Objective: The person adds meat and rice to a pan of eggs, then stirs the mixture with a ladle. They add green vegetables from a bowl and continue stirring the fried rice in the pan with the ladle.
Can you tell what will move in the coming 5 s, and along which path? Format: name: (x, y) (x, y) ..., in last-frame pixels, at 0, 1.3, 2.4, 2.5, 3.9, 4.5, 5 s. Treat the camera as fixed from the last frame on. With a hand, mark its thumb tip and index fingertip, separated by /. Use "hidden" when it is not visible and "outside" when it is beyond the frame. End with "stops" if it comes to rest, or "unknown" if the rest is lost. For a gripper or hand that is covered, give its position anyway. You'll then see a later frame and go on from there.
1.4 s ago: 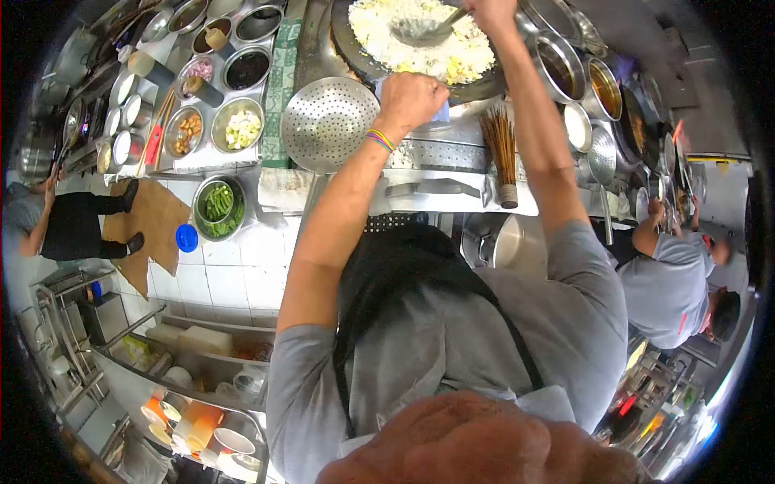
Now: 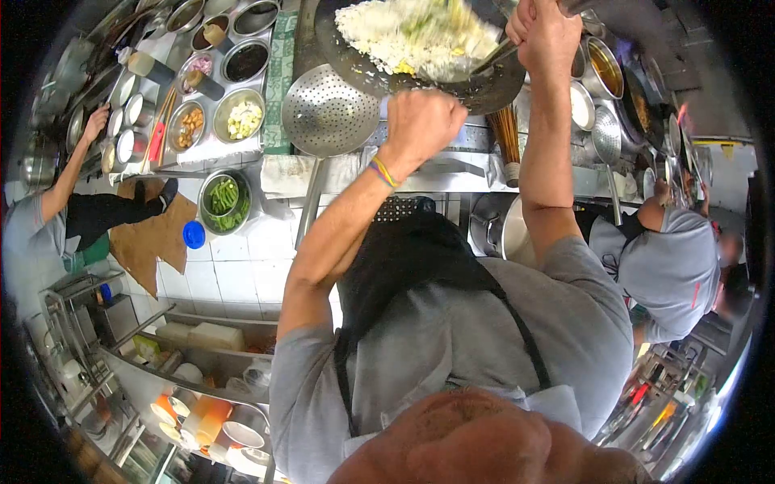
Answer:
black wok of fried rice: (419, 36) (414, 17) stops
long-handled metal ladle: (515, 44) outside outside outside (553, 37) (547, 35) (558, 27)
blue cloth: (406, 109) (421, 81) stops
small squeeze bottle of dark sauce: (205, 86) (205, 86) (194, 78) (194, 58) outside outside outside
left hand: (458, 105)/(443, 118) (411, 91)/(397, 76) (200, 65)/(183, 65) (204, 41)/(189, 41) outside outside outside
right hand: outside/(539, 5) outside outside outside (554, 10)/(541, 34) (547, 8)/(537, 32) outside/(562, 11)

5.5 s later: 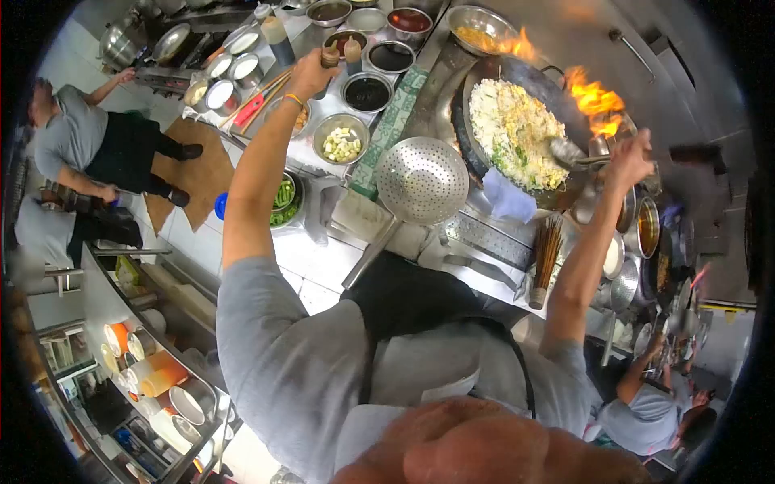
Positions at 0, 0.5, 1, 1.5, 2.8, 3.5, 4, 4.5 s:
black wok of fried rice: (521, 129) (521, 129) (525, 127) (514, 145) (517, 161) (519, 151) (521, 147) (525, 130)
long-handled metal ladle: (624, 157) (563, 112) (602, 143) (595, 176) (601, 194) (590, 170) (597, 181) (605, 166)
blue cloth: (509, 196) (509, 196) (518, 206) (517, 202) (470, 199) (472, 200) (470, 203) (495, 187)
small squeeze bottle of dark sauce: (327, 65) (324, 80) (322, 94) stops
left hand: (341, 68)/(328, 54) (330, 74)/(316, 64) (538, 202)/(525, 197) (549, 215)/(531, 219) (521, 227)/(504, 231) (509, 226)/(496, 229) (508, 227)/(495, 230) (524, 196)/(514, 195)
right hand: (639, 132)/(629, 143) (583, 87)/(577, 98) (592, 97)/(584, 111) (618, 137)/(609, 162) (631, 158)/(618, 181) (615, 152)/(603, 156) (615, 153)/(605, 172) (619, 150)/(604, 155)

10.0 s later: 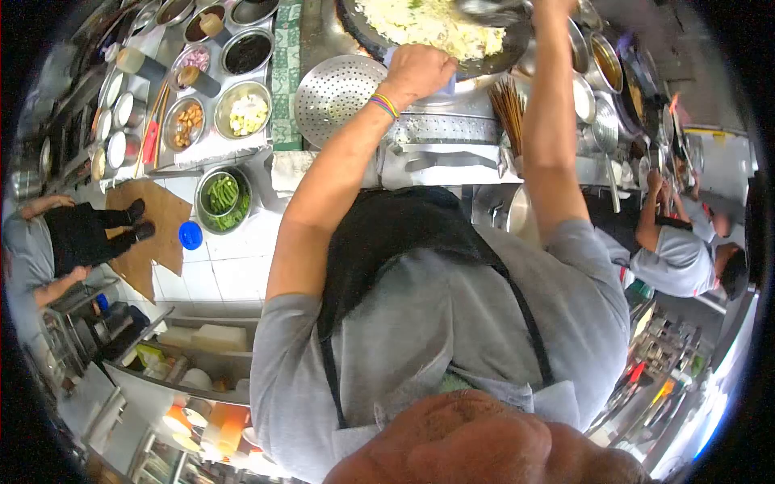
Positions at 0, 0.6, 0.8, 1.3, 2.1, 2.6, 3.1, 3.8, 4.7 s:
black wok of fried rice: (434, 24) (433, 50) (443, 55) (437, 36) (433, 27) (402, 56) (432, 37) (433, 24) (436, 45)
long-handled metal ladle: (523, 7) (509, 40) (474, 38) (576, 30) (528, 13) (550, 25) (625, 53) (508, 16) (493, 35)
blue cloth: (420, 70) (404, 90) (401, 87) (423, 78) (427, 72) (500, 106) (423, 68) (423, 72) (410, 81)
left hand: (453, 61)/(440, 66) (477, 87)/(459, 92) (452, 96)/(441, 102) (459, 68)/(445, 71) (464, 66)/(450, 71) (512, 71)/(489, 76) (459, 61)/(445, 69) (455, 64)/(443, 69) (467, 102)/(450, 109)
right hand: outside outside outside outside outside outside (677, 43)/(666, 64) outside outside/(524, 7)

